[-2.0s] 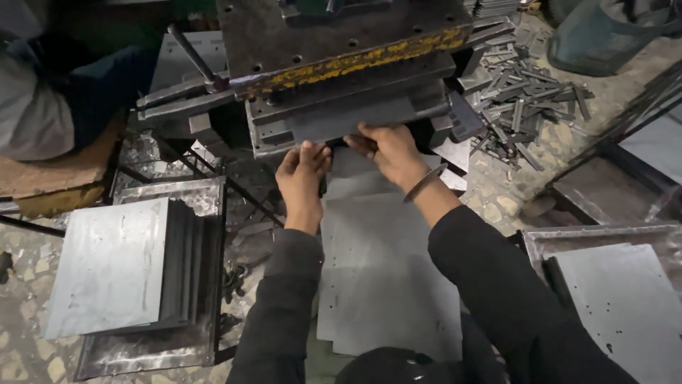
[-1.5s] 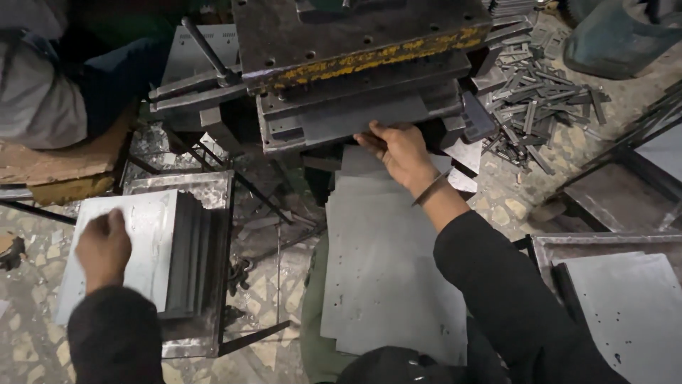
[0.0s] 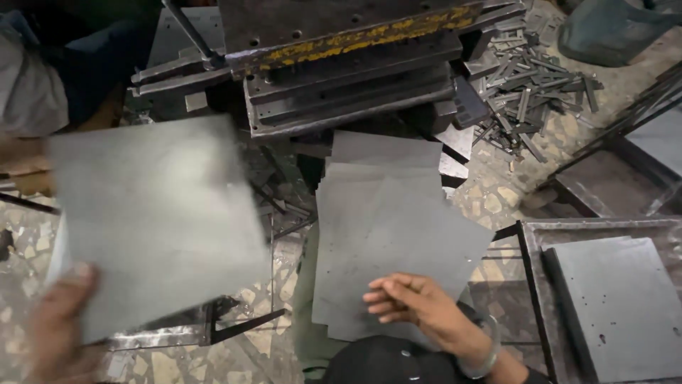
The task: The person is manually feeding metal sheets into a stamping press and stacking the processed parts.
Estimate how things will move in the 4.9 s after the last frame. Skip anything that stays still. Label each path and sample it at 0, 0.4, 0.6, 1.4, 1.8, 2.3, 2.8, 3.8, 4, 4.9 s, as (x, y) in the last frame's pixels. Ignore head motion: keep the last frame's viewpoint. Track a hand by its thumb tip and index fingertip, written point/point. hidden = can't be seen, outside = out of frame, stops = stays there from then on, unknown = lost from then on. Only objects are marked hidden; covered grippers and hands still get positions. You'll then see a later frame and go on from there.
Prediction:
square grey metal sheet: (158, 222) (338, 167) (333, 128) (344, 103) (344, 102) (349, 106) (370, 243) stops
square grey metal sheet: hidden (94, 253) (94, 253) (94, 253) (94, 253) (94, 253) (94, 253) (285, 211) (333, 164) (339, 100)
left hand: (90, 273)/(106, 271) (276, 191)/(288, 195) (277, 154)/(286, 152) (293, 131)/(301, 136) (294, 131)/(309, 136) (293, 130)/(315, 149) (102, 193)/(113, 196) (220, 255)/(230, 236) (275, 187)/(288, 179) (285, 133)/(296, 131)
right hand: (389, 285)/(372, 290) (372, 225)/(363, 224) (362, 157)/(361, 162) (364, 110)/(369, 111) (367, 111)/(373, 112) (366, 106)/(366, 116) (387, 256)/(376, 281) (355, 298)/(344, 272) (368, 214)/(359, 214) (359, 111)/(361, 114)

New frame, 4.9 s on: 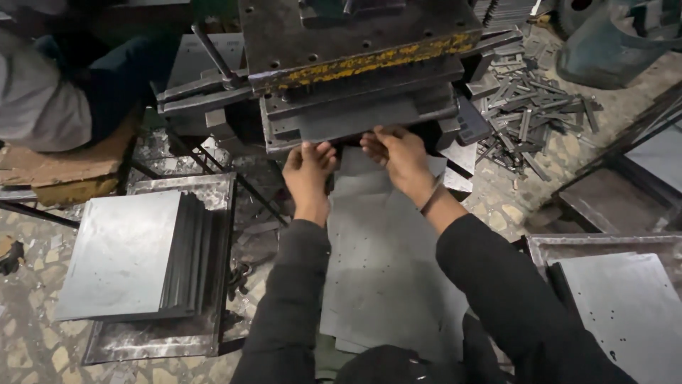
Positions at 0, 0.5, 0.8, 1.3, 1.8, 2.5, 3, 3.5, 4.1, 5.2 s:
square grey metal sheet: (358, 115) (360, 118) (360, 118) (360, 118) (360, 118) (358, 114) (398, 271) stops
square grey metal sheet: (121, 254) (121, 254) (121, 254) (118, 259) (141, 287) (142, 286) (131, 260) (358, 186) (352, 115) (361, 114)
left hand: (302, 145)/(313, 144) (308, 145)/(325, 154) (291, 158)/(308, 170) (176, 272)/(138, 270) (182, 312)/(160, 296) (181, 312)/(160, 298) (120, 307)/(109, 310) (300, 211)/(302, 207) (301, 144)/(305, 144) (138, 244)/(129, 260)
right hand: (375, 125)/(377, 128) (381, 126)/(380, 136) (382, 125)/(380, 138) (378, 121)/(370, 122) (367, 127)/(359, 133) (367, 123)/(359, 134) (422, 282)/(406, 301) (386, 251)/(372, 248) (365, 120)/(362, 130) (378, 119)/(373, 128)

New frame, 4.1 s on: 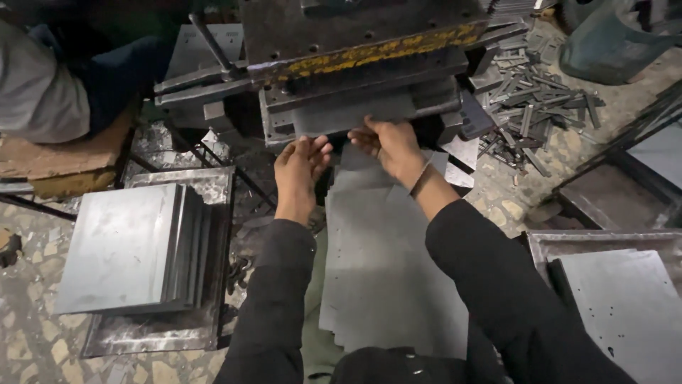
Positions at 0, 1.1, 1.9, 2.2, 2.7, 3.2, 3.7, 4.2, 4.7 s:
square grey metal sheet: (353, 110) (362, 109) (366, 123) (398, 263) stops
square grey metal sheet: (119, 247) (119, 247) (119, 247) (119, 247) (116, 238) (107, 242) (134, 245) (129, 259) (135, 252)
left hand: (301, 140)/(305, 139) (138, 239)/(130, 255) (172, 268)/(151, 270) (73, 265)/(58, 278) (175, 253)/(148, 241) (54, 255)/outside (217, 246)/(169, 246) (213, 270)/(200, 258) (223, 254)/(212, 230)
right hand: (366, 116)/(363, 125) (379, 115)/(374, 124) (383, 158)/(377, 145) (444, 283)/(433, 306) (417, 272)/(405, 286) (409, 271)/(398, 286) (412, 279)/(401, 292) (409, 277)/(398, 292) (425, 271)/(414, 284)

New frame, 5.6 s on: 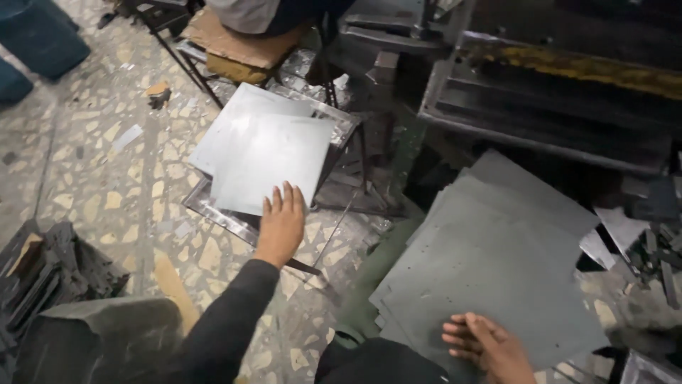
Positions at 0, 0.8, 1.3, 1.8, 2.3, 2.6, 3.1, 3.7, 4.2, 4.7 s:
square grey metal sheet: (273, 163) (518, 176) (546, 127) (547, 130) (570, 135) (568, 141) (570, 154) (532, 315) stops
square grey metal sheet: hidden (289, 156) (289, 156) (289, 156) (289, 156) (289, 156) (289, 156) (272, 125) (420, 157) (515, 209)
left hand: (293, 215)/(292, 183) (426, 192)/(439, 183) (468, 129)/(467, 128) (467, 128)/(462, 128) (491, 131)/(494, 144) (490, 133)/(494, 147) (418, 152)/(400, 138) (257, 176)/(261, 149) (322, 218)/(320, 207) (416, 251)/(414, 231)
right hand: (474, 316)/(456, 320) (500, 248)/(486, 238) (546, 139)/(540, 149) (548, 137)/(544, 146) (569, 143)/(565, 153) (568, 145)/(562, 153) (571, 174)/(547, 187) (502, 320)/(474, 325) (454, 304)/(439, 287) (495, 293)/(483, 290)

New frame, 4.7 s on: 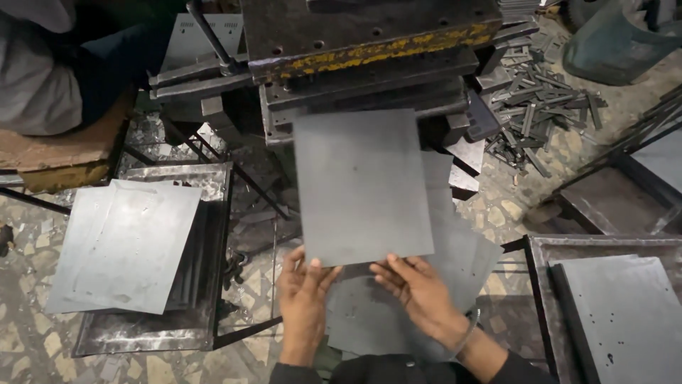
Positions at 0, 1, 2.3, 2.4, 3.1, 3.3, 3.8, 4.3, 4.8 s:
square grey metal sheet: (362, 186) (358, 112) (366, 117) (365, 112) (390, 278) stops
square grey metal sheet: (139, 247) (139, 247) (139, 247) (139, 247) (139, 247) (121, 243) (77, 250) (328, 187) (348, 113)
left hand: (314, 263)/(306, 245) (304, 133)/(307, 137) (315, 131)/(318, 136) (315, 136)/(318, 139) (276, 265)/(264, 273) (185, 241)/(147, 232) (139, 278)/(132, 264) (283, 214)/(295, 203) (296, 138)/(304, 140)
right hand: (393, 258)/(384, 261) (374, 117)/(377, 122) (384, 115)/(384, 120) (384, 116)/(384, 123) (429, 319)/(417, 337) (435, 282)/(420, 297) (416, 277)/(405, 293) (382, 249)/(370, 242) (370, 119)/(371, 122)

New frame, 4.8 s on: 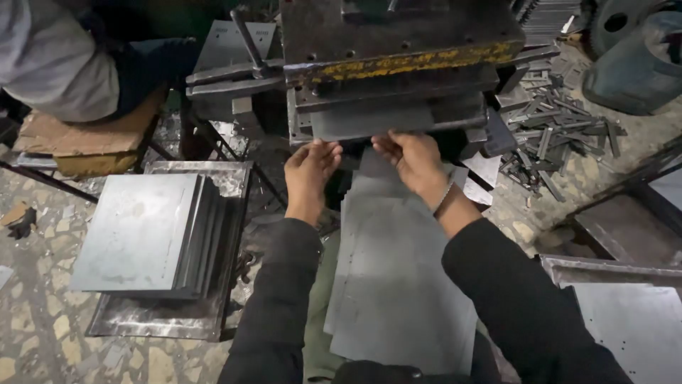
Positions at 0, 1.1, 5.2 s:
square grey metal sheet: (372, 119) (390, 120) (407, 276)
left hand: (317, 142)/(324, 145) (332, 140)/(343, 146) (214, 261)/(161, 248)
right hand: (389, 129)/(391, 131) (409, 128)/(409, 134) (621, 226)/(629, 236)

